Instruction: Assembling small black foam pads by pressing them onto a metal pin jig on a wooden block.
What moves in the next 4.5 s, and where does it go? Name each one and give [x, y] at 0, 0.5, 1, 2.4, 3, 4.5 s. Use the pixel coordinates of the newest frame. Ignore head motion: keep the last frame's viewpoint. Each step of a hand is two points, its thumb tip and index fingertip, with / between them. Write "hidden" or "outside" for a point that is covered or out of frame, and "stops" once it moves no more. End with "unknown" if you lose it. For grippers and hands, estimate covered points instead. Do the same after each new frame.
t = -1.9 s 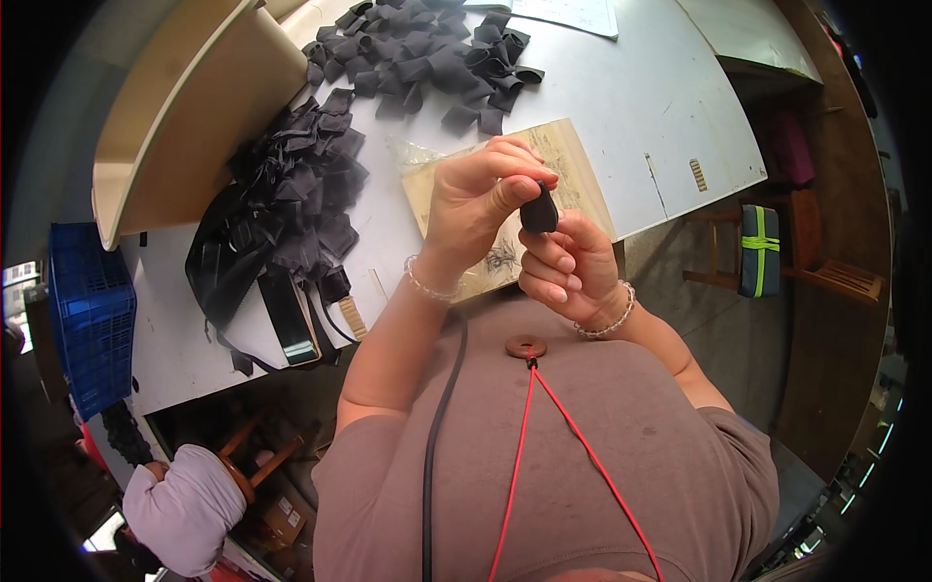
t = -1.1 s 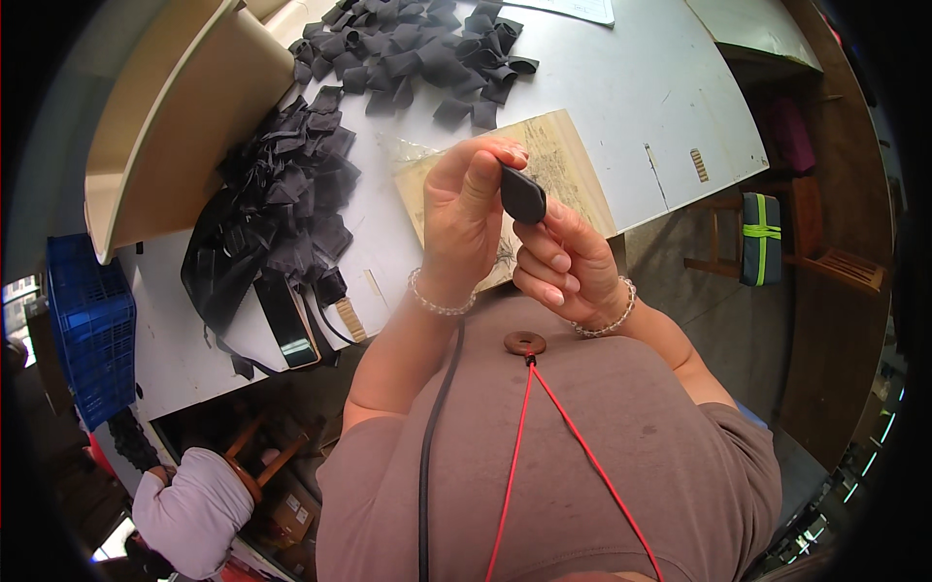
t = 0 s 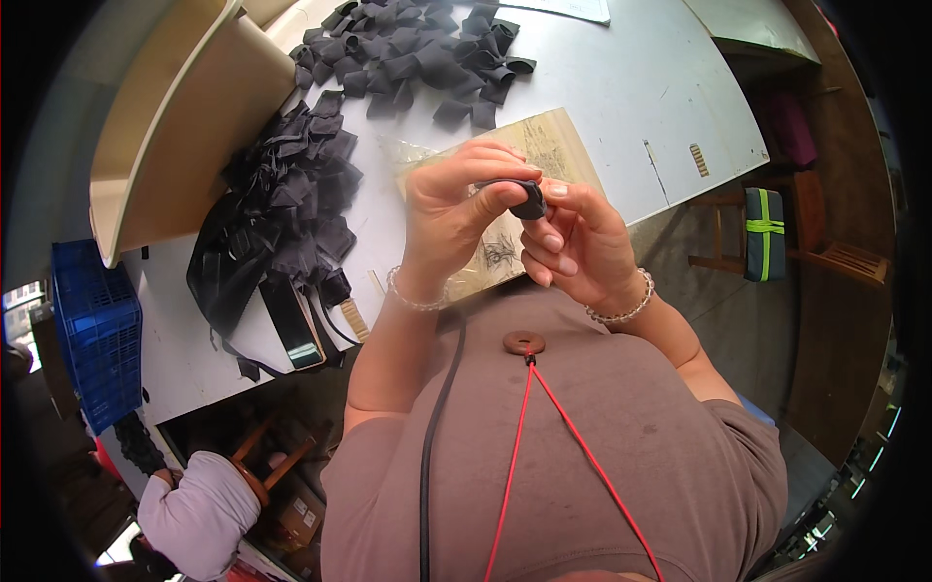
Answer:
left hand: [524, 197]/[528, 175] [516, 196]/[518, 175] [506, 186]/[507, 177] [512, 192]/[509, 174] [518, 192]/[515, 168] [526, 196]/[522, 172]
right hand: [554, 181]/[531, 206] [569, 181]/[547, 176] [532, 202]/[542, 193] [524, 200]/[533, 177] [529, 190]/[535, 171] [538, 191]/[546, 172]

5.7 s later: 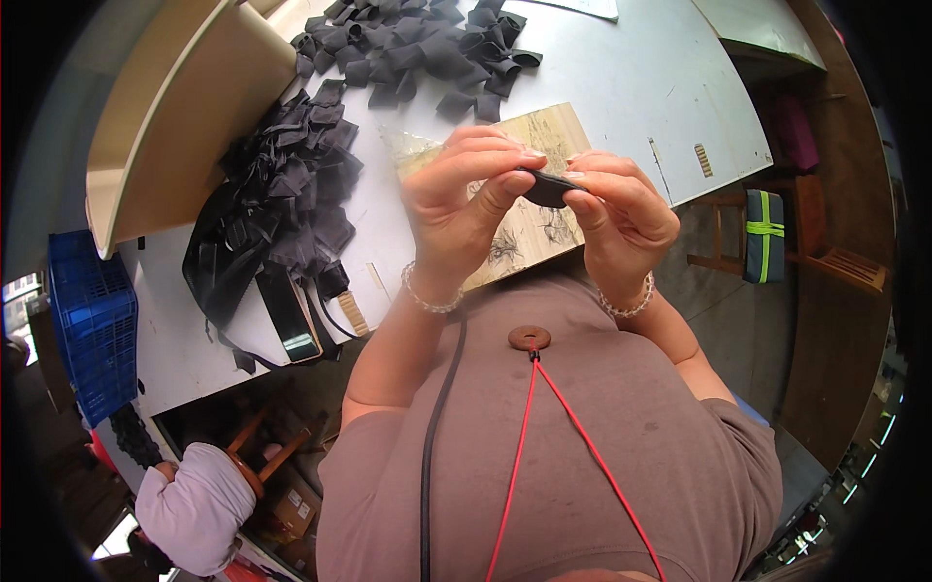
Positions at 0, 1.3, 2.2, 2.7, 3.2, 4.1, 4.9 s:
small black fabric pad: [546, 188] [521, 181] [532, 182] [546, 125] [487, 49] hidden hidden
left hand: [534, 182]/[531, 160] [513, 174]/[515, 160] [528, 180]/[522, 163] [534, 122]/[524, 106] [441, 124]/[419, 109] [355, 153]/[340, 139] [455, 223]/[449, 184]
right hand: [561, 195]/[572, 177] [530, 188]/[539, 166] [532, 183]/[546, 166] [550, 134]/[566, 107] [507, 41]/[499, 45] [497, 268]/[491, 251] [474, 231]/[485, 224]

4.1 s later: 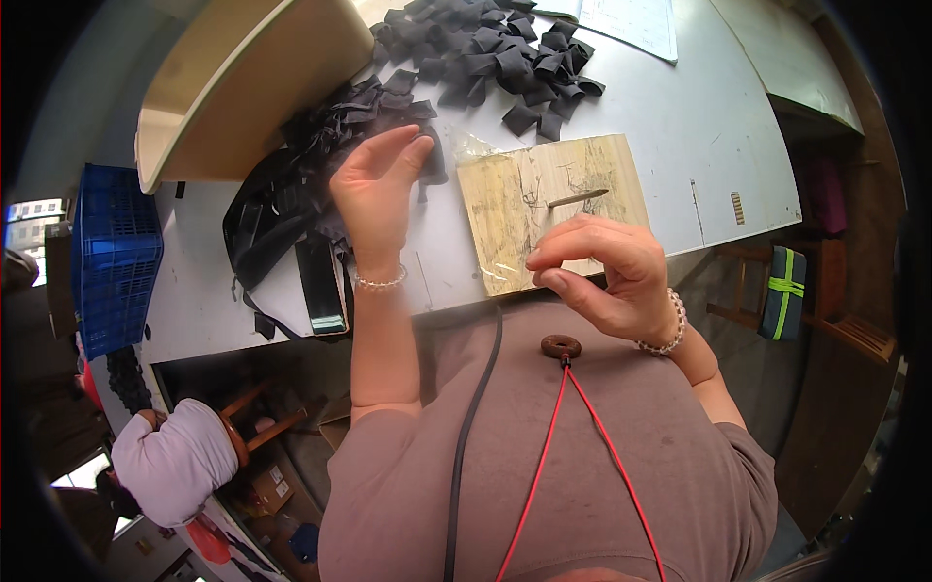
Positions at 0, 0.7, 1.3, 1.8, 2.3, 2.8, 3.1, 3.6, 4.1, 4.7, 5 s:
small black fabric pad: hidden [519, 212] [536, 220] [560, 243] [578, 248] [592, 197] [593, 231] [599, 282] [602, 187] [605, 205] [597, 209]
left hand: [426, 143]/[413, 128] [509, 225]/[510, 188] [525, 219]/[528, 201] [547, 250]/[563, 245] [556, 214]/[568, 246] [557, 180]/[580, 183] [573, 219]/[579, 194] [560, 233]/[580, 267] [544, 158]/[571, 158] [601, 213]/[608, 187] [586, 206]/[595, 190]
right hand: [547, 269]/[546, 252] [525, 236]/[537, 231] [544, 256]/[538, 244] [566, 246]/[579, 243] [605, 249]/[594, 257] [624, 185]/[611, 210] [633, 219]/[614, 235] [639, 253]/[618, 274] [638, 180]/[627, 199] [620, 200]/[601, 206] [608, 204]/[592, 212]

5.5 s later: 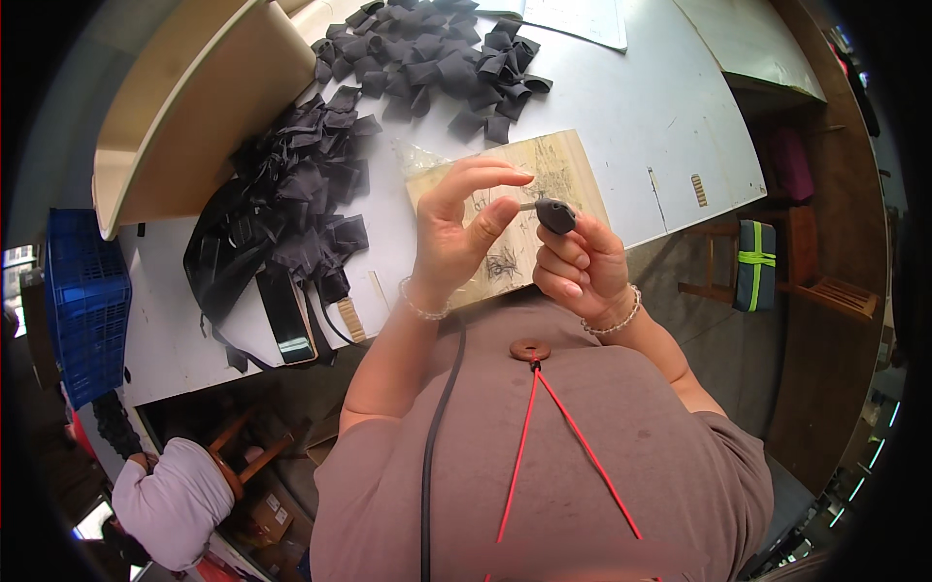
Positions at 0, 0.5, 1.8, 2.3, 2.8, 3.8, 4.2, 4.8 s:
small black fabric pad: [555, 215] hidden [547, 207] [558, 215] [554, 219] [532, 186] [536, 204] [542, 214]
left hand: [530, 209]/[527, 187] [519, 193]/[528, 188] [523, 199]/[536, 195] [549, 211]/[550, 191] [554, 213]/[554, 196] [494, 153]/[516, 151] [522, 176]/[547, 157] [530, 204]/[556, 192]

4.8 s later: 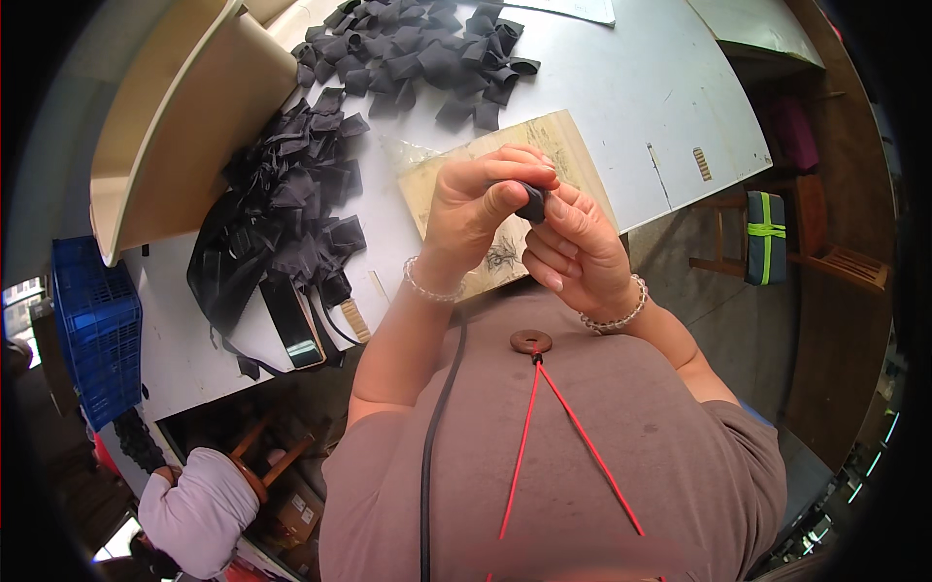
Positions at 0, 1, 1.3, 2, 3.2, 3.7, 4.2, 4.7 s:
left hand: [514, 193]/[543, 178] [522, 195]/[527, 167] [520, 193]/[521, 166] [513, 200]/[503, 173] [540, 196]/[537, 174] stops
right hand: [555, 195]/[542, 209] [541, 196]/[544, 171] [558, 183]/[543, 178] [528, 195]/[534, 174] [548, 200]/[558, 187] [542, 203]/[553, 190] [537, 203]/[550, 196] [536, 205]/[551, 197]

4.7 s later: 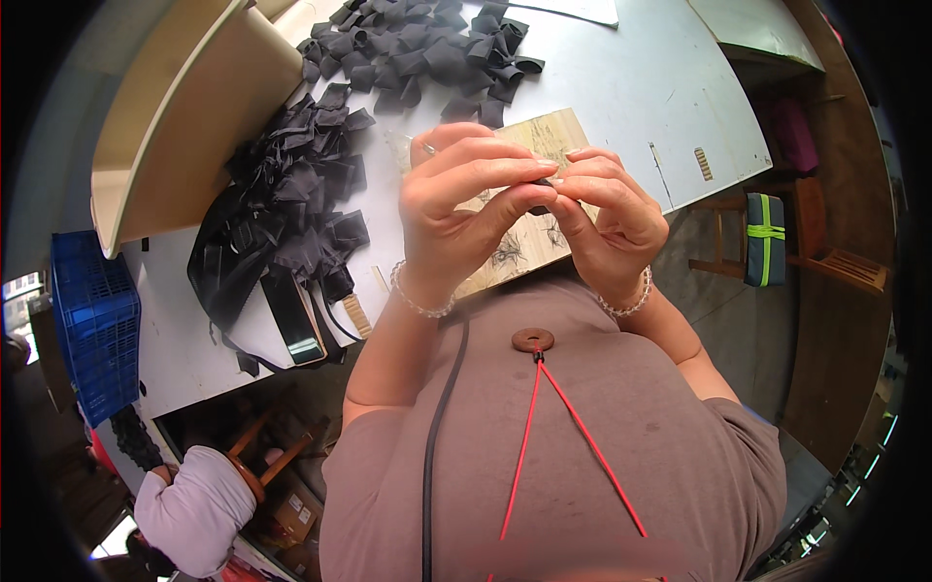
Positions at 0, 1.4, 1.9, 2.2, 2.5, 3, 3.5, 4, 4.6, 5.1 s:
left hand: [551, 193]/[544, 172] [532, 181]/[521, 150] [531, 187]/[537, 167] [548, 191]/[547, 168] [554, 197]/[553, 172] [551, 190]/[541, 174] [549, 198]/[542, 178] [527, 179]/[541, 174] [519, 171]/[538, 168] [543, 194]/[544, 171]
right hand: [545, 198]/[559, 191] [548, 197]/[561, 188] [549, 189]/[559, 182] [560, 191]/[570, 185] [555, 195]/[569, 191] [551, 195]/[562, 191] [549, 198]/[559, 190] [552, 208]/[566, 201] [555, 193]/[568, 187] [558, 184]/[568, 177]

